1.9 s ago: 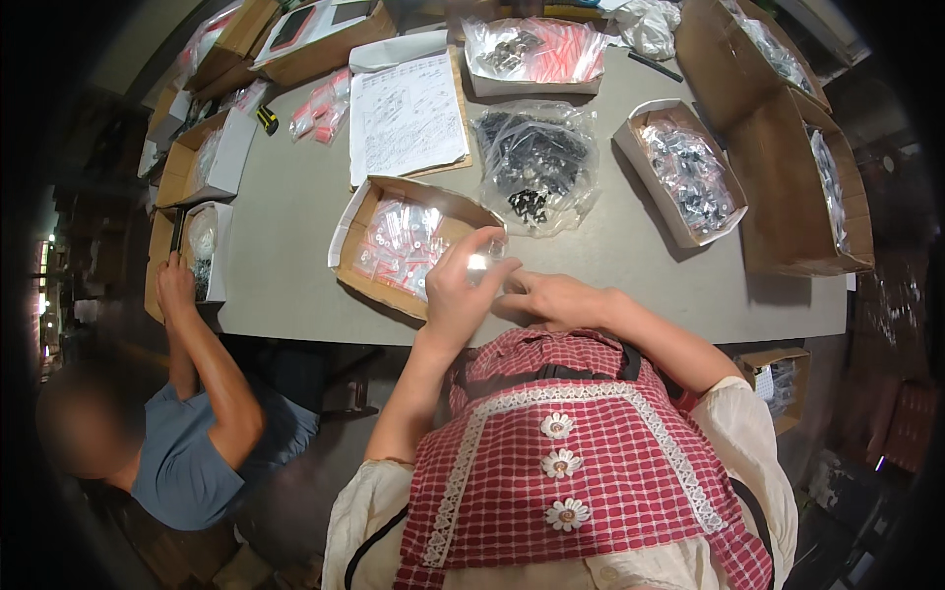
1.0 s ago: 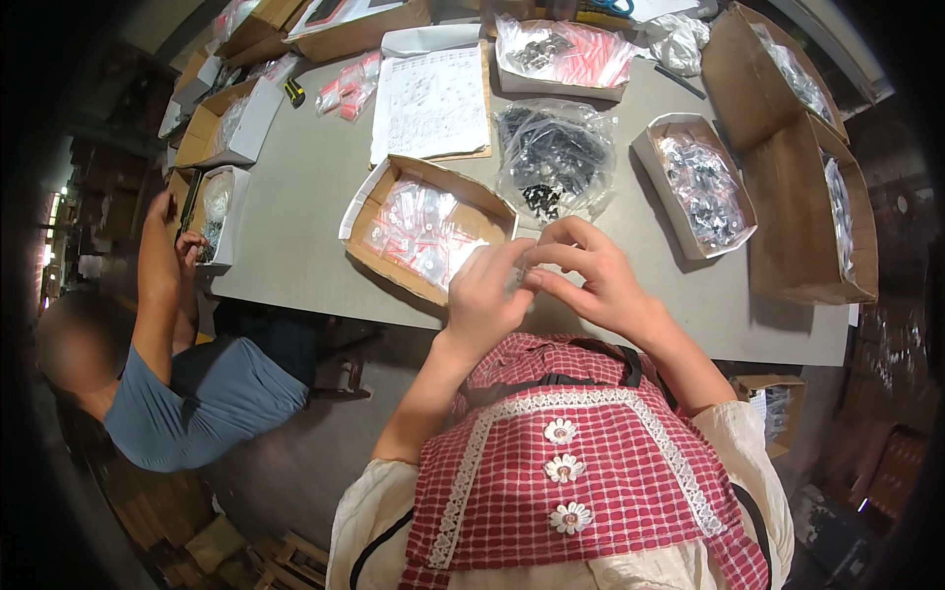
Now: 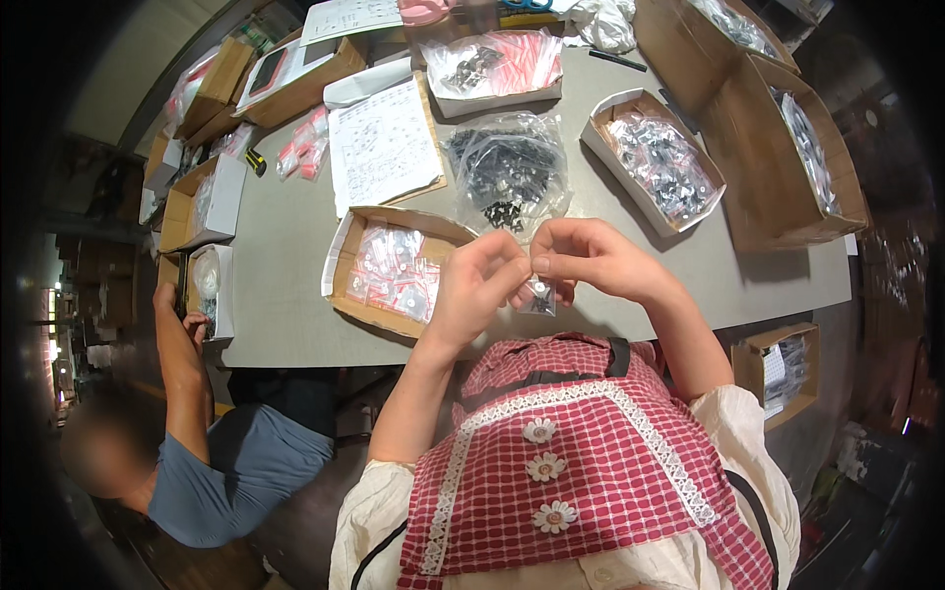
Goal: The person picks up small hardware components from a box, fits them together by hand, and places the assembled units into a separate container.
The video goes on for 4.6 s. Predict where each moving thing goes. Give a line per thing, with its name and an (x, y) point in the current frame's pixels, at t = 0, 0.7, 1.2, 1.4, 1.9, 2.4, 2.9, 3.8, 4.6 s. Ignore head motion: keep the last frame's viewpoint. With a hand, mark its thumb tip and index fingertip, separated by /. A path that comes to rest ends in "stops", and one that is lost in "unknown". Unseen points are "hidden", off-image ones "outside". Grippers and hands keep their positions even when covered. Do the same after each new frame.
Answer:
small clear zip bag: hidden hidden (451, 268) (455, 267) (467, 252) (479, 265) (504, 290) (514, 277) (509, 275)
left hand: (528, 261)/(525, 270) (461, 261)/(434, 252) (439, 239)/(435, 241) (449, 243)/(447, 239) (452, 256)/(439, 239) (485, 269)/(480, 258) (497, 277)/(489, 262) (516, 283)/(505, 268) (524, 283)/(511, 263)
right hand: (537, 263)/(541, 269) (608, 202)/(601, 205) (481, 260)/(483, 244) (467, 262)/(463, 258) (485, 238)/(482, 239) (489, 267)/(486, 240) (514, 297)/(522, 298) (528, 269)/(543, 276) (521, 238)/(522, 230)

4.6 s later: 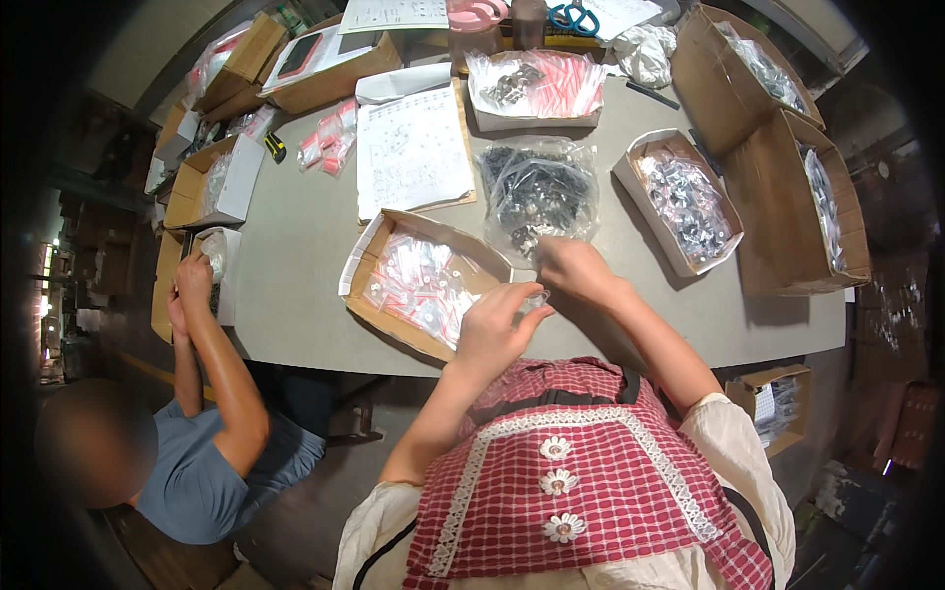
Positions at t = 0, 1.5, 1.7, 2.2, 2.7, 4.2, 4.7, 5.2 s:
small clear zip bag: (533, 301) (548, 296) (550, 298) (561, 297) (555, 296) hidden hidden hidden
small black metal clip: hidden (584, 269) (562, 285) (562, 295) hidden hidden hidden hidden
left hand: (546, 310)/(537, 289) (563, 307)/(552, 283) (564, 307)/(553, 282) (563, 305)/(561, 278) (568, 306)/(566, 281) (481, 274)/(456, 262) (468, 273)/(449, 268) (450, 267)/(446, 260)
right hand: (542, 262)/(543, 255) (597, 273)/(570, 251) (595, 283)/(570, 259) (582, 306)/(565, 281) (585, 302)/(575, 289) (638, 265)/(644, 254) (570, 263)/(565, 245) (522, 279)/(512, 271)

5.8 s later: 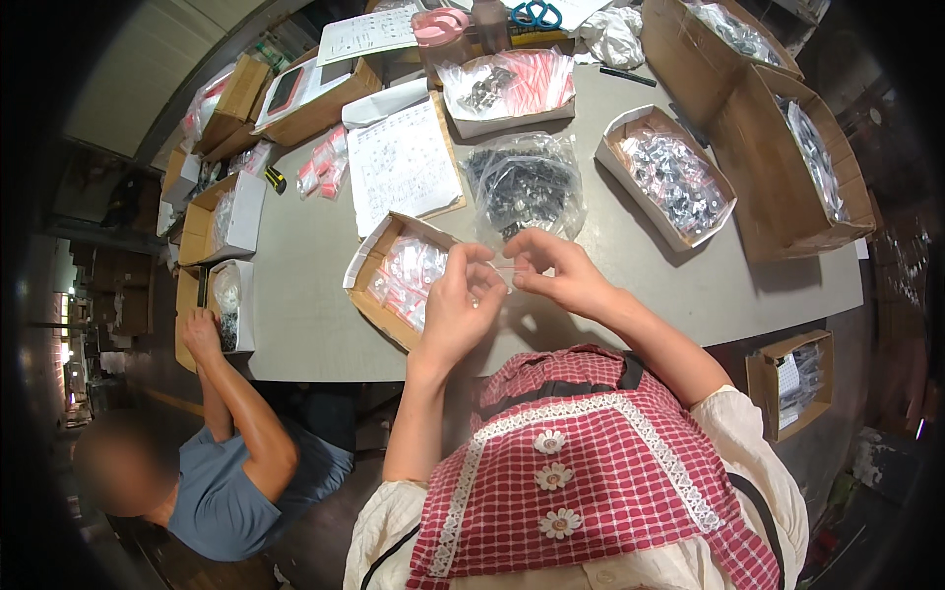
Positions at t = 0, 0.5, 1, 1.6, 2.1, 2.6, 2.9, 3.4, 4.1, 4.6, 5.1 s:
small clear zip bag: (501, 271) (530, 291) (535, 310) (545, 296) (536, 301) (537, 303) (543, 307) (534, 297) (537, 300) (533, 293) (542, 294)
left hand: (500, 285)/(491, 264) (523, 289)/(519, 279) (537, 298)/(532, 309) (551, 303)/(541, 281) (558, 315)/(533, 288) (560, 318)/(537, 285) (557, 315)/(544, 282) (549, 307)/(543, 284) (552, 308)/(537, 282) (547, 304)/(531, 276) (553, 307)/(542, 275)
right hand: (510, 286)/(506, 257) (539, 298)/(542, 299) (539, 309)/(553, 315) (547, 294)/(556, 303) (552, 255)/(558, 245) (564, 302)/(553, 288) (554, 305)/(547, 294) (555, 277)/(550, 267) (550, 253)/(548, 241) (551, 273)/(549, 267) (566, 293)/(554, 283)

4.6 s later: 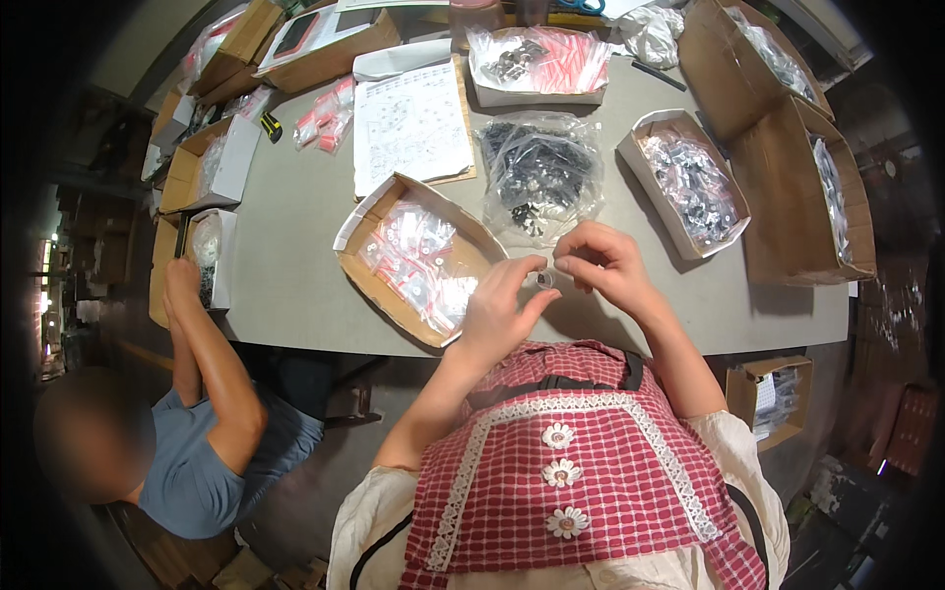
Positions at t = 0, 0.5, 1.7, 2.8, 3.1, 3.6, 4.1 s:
small clear zip bag: (540, 280) (553, 285) (566, 297) hidden hidden hidden hidden
small clear zip bag: hidden hidden hidden (460, 274) (481, 269) (497, 274) (494, 270)
left hand: (553, 294)/(541, 263) (560, 299)/(554, 264) (562, 260)/(562, 269) (458, 255)/(459, 257) (473, 250)/(478, 251) (490, 259)/(484, 240) (483, 262)/(490, 251)
right hand: (562, 262)/(560, 256) (578, 287)/(568, 275) (572, 268)/(575, 278) (542, 252)/(533, 237) (496, 263)/(503, 246) (508, 258)/(514, 260) (528, 277)/(528, 278)

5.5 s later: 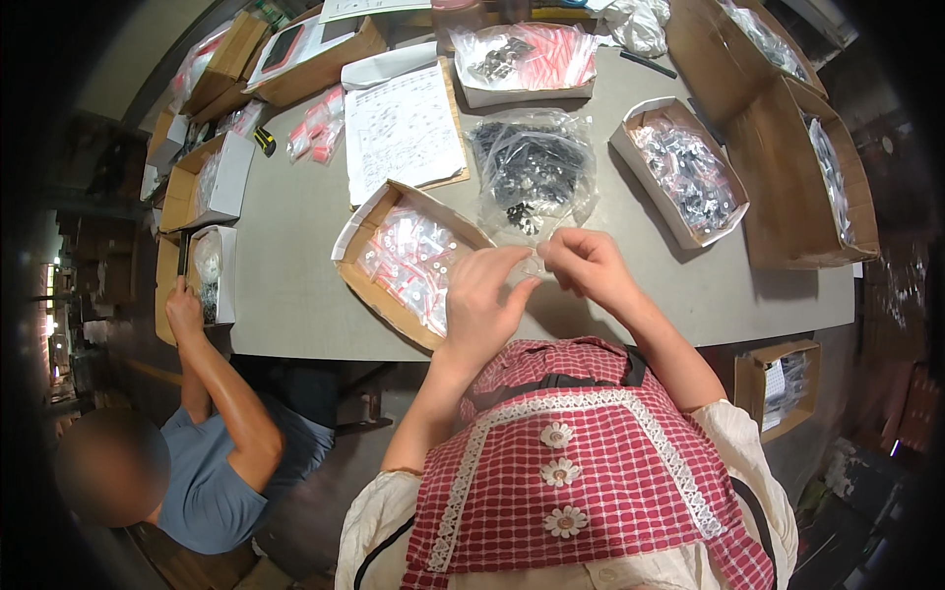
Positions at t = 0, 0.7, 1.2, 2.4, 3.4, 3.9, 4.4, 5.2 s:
small clear zip bag: (533, 264) (514, 266) (539, 267) (521, 252) (536, 291) (562, 279) (556, 272) (582, 275)
small black metal clip: hidden (550, 219) (551, 260) hidden hidden hidden hidden hidden
left hand: (531, 283)/(524, 254) (519, 277)/(510, 251) (548, 275)/(536, 245) (537, 269)/(521, 238) (536, 322)/(546, 274) (559, 298)/(567, 263) (558, 287)/(557, 249) (567, 243)/(565, 254)
right hand: (542, 255)/(552, 271) (556, 219)/(550, 219) (559, 259)/(546, 252) (590, 273)/(580, 241) (577, 261)/(574, 255) (591, 299)/(577, 284) (570, 282)/(570, 263) (596, 253)/(589, 244)

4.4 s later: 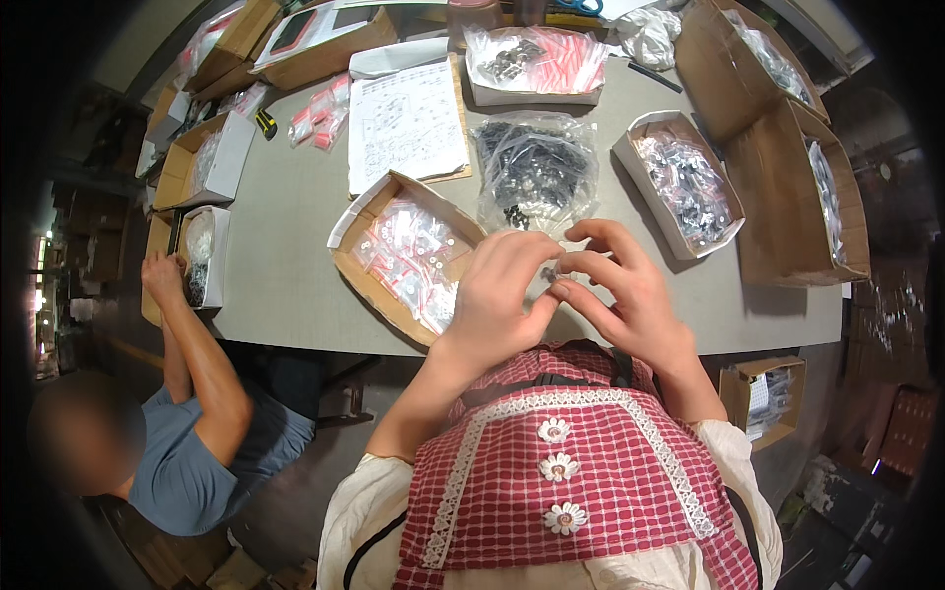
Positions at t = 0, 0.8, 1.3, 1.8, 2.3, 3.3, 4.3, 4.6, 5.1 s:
small clear zip bag: (552, 274) (578, 278) (573, 284) (677, 181) hidden hidden hidden hidden hidden
small clear zip bag: hidden hidden hidden hidden (463, 279) (524, 284) (529, 295) (533, 298) (534, 302)
left hand: (555, 288)/(557, 250) (568, 245)/(564, 256) (567, 258)/(561, 264) (447, 226)/(436, 224) (466, 260)/(466, 258) (511, 273)/(509, 273) (518, 285)/(510, 285) (524, 287)/(518, 284) (532, 288)/(526, 299)
right hand: (568, 284)/(569, 265) (596, 257)/(588, 247) (578, 264)/(579, 273) (683, 198)/(678, 199) (541, 266)/(537, 241) (531, 278)/(531, 242) (546, 284)/(540, 283) (549, 296)/(552, 301) (546, 296)/(551, 305)

